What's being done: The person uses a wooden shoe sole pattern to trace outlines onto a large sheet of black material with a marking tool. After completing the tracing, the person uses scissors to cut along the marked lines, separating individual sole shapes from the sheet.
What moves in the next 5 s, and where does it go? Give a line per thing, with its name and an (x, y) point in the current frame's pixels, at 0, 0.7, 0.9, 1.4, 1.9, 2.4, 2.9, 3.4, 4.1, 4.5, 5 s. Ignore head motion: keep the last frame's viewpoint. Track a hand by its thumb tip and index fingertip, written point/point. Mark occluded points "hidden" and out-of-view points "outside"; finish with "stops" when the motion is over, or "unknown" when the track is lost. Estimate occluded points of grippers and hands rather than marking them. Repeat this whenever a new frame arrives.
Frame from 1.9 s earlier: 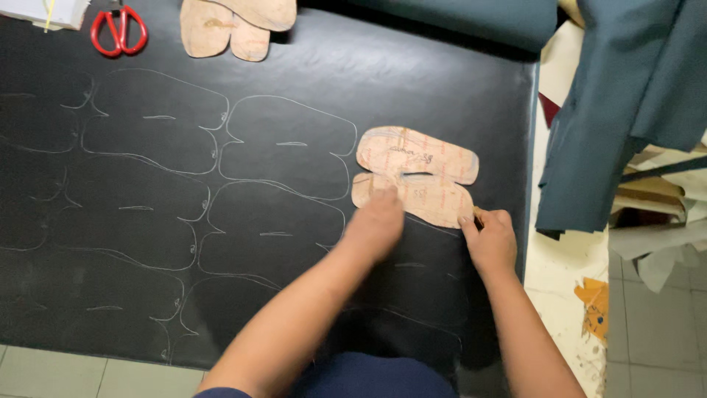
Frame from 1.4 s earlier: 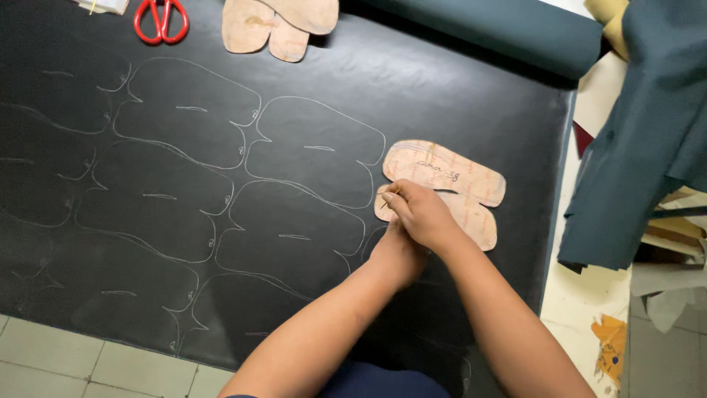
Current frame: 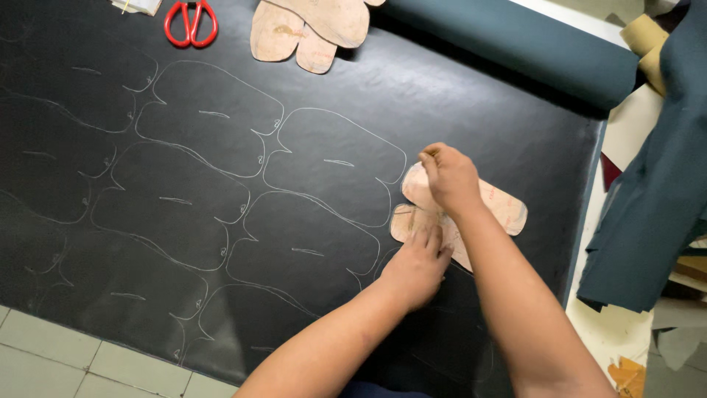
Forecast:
tan double shoe sole pattern: (464, 219) (459, 218) (459, 218) (458, 218) (460, 217) (460, 215) (463, 210) (463, 207) (459, 243) (361, 310) (344, 325)
thin yellow marking pen: (425, 158) (542, 220) (532, 233) (531, 280) (458, 250) (446, 241) (467, 215) (468, 214) (489, 306) (426, 368) (523, 396)
left hand: (440, 273)/(449, 243) (439, 280)/(450, 247) (439, 280)/(449, 246) (445, 264)/(444, 250) (445, 200)/(435, 227) (441, 216)/(437, 226) (430, 239)/(438, 233) (428, 240)/(436, 234) (426, 248)/(427, 228) (342, 335)/(338, 299) (324, 348)/(316, 307)
right hand: (422, 155)/(425, 153) (540, 217)/(539, 216) (524, 230)/(525, 228) (523, 275)/(522, 273) (455, 253)/(454, 248) (437, 240)/(431, 238) (468, 213)/(463, 212) (465, 214)/(459, 214) (473, 299)/(470, 303) (415, 374)/(416, 355) (510, 386)/(506, 377)

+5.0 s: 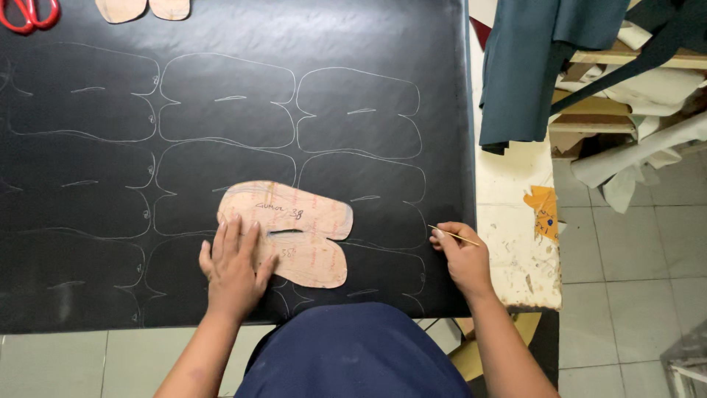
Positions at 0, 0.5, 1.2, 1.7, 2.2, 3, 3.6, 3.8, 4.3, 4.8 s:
tan double shoe sole pattern: (287, 233) (287, 232) (286, 227) (287, 227) (289, 225) (288, 223) (285, 220) (285, 219) (279, 216) (274, 214)
thin yellow marking pen: (454, 235) (448, 231) (446, 183) (448, 181) (441, 132) (441, 94) (439, 88) (384, 80) (307, 66) (307, 76)
left hand: (275, 257)/(255, 225) (274, 248)/(256, 218) (267, 261)/(255, 215) (265, 261)/(257, 213) (266, 261)/(257, 212) (266, 260)/(255, 209) (264, 258)/(232, 204) (262, 254)/(209, 206) (256, 254)/(213, 212) (253, 253)/(217, 215)
right hand: (441, 232)/(438, 228) (435, 230)/(434, 226) (432, 181)/(434, 179) (433, 179)/(433, 178) (428, 129)/(429, 128) (427, 89)/(428, 88) (425, 87)/(426, 86) (369, 84)/(370, 82) (293, 70)/(293, 68) (291, 83)/(294, 82)

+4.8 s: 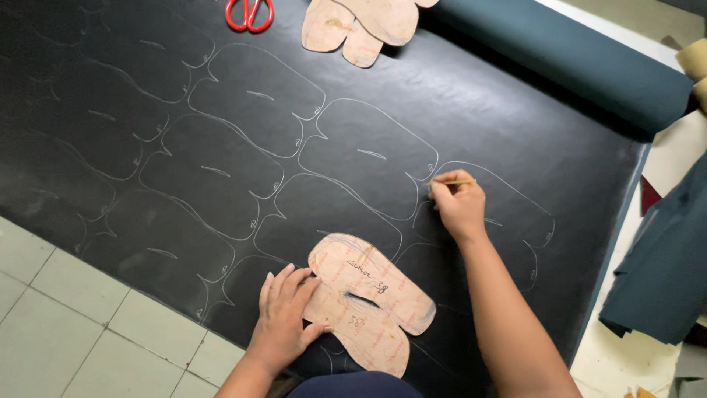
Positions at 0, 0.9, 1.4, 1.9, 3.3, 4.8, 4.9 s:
tan double shoe sole pattern: (365, 302) (212, 226) (217, 223) (218, 223) (278, 242) (444, 153) (444, 153)
thin yellow marking pen: (453, 182) (435, 220) (421, 256) (402, 290) (380, 251) (492, 274) (496, 266)
left hand: (328, 328)/(316, 277) (178, 271)/(168, 267) (187, 270)/(178, 261) (189, 273)/(178, 263) (226, 286)/(218, 269) unknown
right hand: (434, 182)/(436, 181) (415, 224)/(415, 220) (402, 260)/(401, 256) (387, 298)/(385, 292) (372, 257)/(364, 245) (484, 286)/(500, 275) (483, 278)/(506, 265)

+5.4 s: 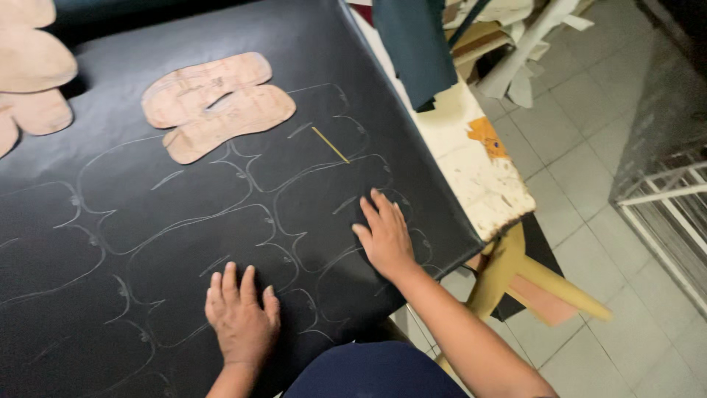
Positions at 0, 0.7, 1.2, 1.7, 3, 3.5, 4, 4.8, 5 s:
red-handled scissors: outside outside outside outside (430, 289) (467, 250) (451, 240) (396, 232) (384, 204)
large black material sheet: (177, 221) (177, 221) (177, 221) (177, 221) (177, 221) (177, 221) (205, 324) (236, 270) (226, 298)
left hand: (270, 291)/(248, 268) (279, 372)/(256, 348) (142, 376)/(131, 366) outside outside/(383, 370) outside/(362, 393) (443, 362)/(423, 318) (235, 116)/(212, 118) (226, 159)/(178, 143)
right hand: (357, 228)/(364, 199) (388, 259)/(394, 226) (341, 257)/(343, 234) (236, 307)/(238, 273) (408, 326)/(412, 317) (462, 269)/(470, 262) (451, 302)/(463, 288) (390, 265)/(401, 249) (377, 237)/(391, 225)

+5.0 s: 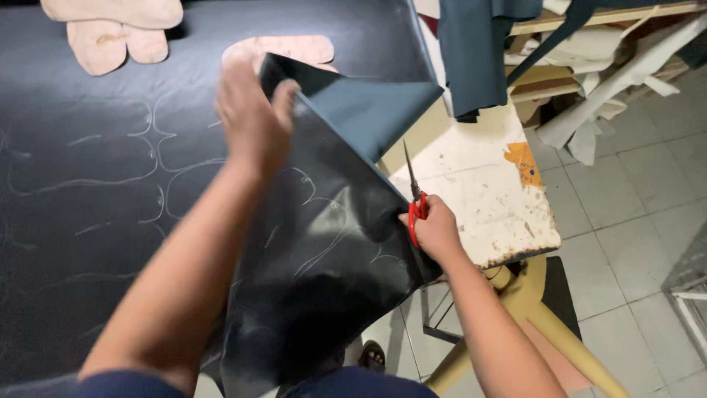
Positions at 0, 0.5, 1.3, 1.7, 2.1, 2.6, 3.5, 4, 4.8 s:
red-handled scissors: (416, 201) (442, 213) (470, 366) (446, 325) (447, 325) (440, 318) (432, 300) (417, 282) (397, 250)
large black material sheet: (254, 216) (228, 221) (245, 249) (238, 261) (240, 267) (237, 272) (228, 278) (228, 279) (221, 284)
left hand: (291, 85)/(259, 60) (396, 317)/(423, 322) (416, 311)/(414, 313) (424, 312)/(425, 312) (425, 315)/(429, 317) (431, 326)/(435, 339) (431, 337)/(432, 355) (429, 349)/(431, 365) (425, 374)/(420, 393)
right hand: (401, 216)/(418, 209) (425, 236)/(429, 229) (476, 383)/(471, 378) (456, 348)/(457, 358) (456, 349)/(454, 355) (451, 347)/(447, 349) (443, 329)/(445, 339) (431, 313)/(431, 324) (406, 277)/(406, 289)

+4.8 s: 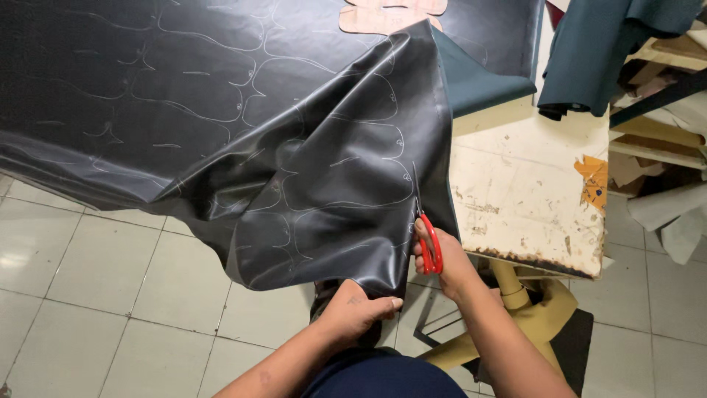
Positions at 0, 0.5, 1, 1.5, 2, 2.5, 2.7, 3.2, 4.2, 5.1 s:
red-handled scissors: (424, 222) (419, 201) (415, 183) (411, 164) (409, 143) (409, 127) (408, 127) (408, 106) (427, 201) (478, 346)
large black material sheet: (265, 133) (256, 131) (251, 122) (245, 115) (242, 106) (240, 109) (240, 108) (251, 117) (257, 111) (286, 115)
left hand: (398, 303)/(385, 317) (378, 309)/(360, 320) (353, 304)/(331, 314) (319, 295)/(322, 292) (289, 294)/(296, 284) (279, 300)/(234, 303) (275, 300)/(231, 308) (274, 310)/(238, 308) (310, 296)/(292, 309) (388, 248)/(404, 226)
right hand: (421, 223)/(416, 238) (415, 200)/(410, 219) (413, 180)/(405, 202) (408, 159)/(401, 181) (406, 139)/(398, 161) (405, 122)/(400, 144) (403, 123)/(400, 145) (405, 98)/(398, 122) (419, 216)/(439, 208) (459, 355)/(486, 350)

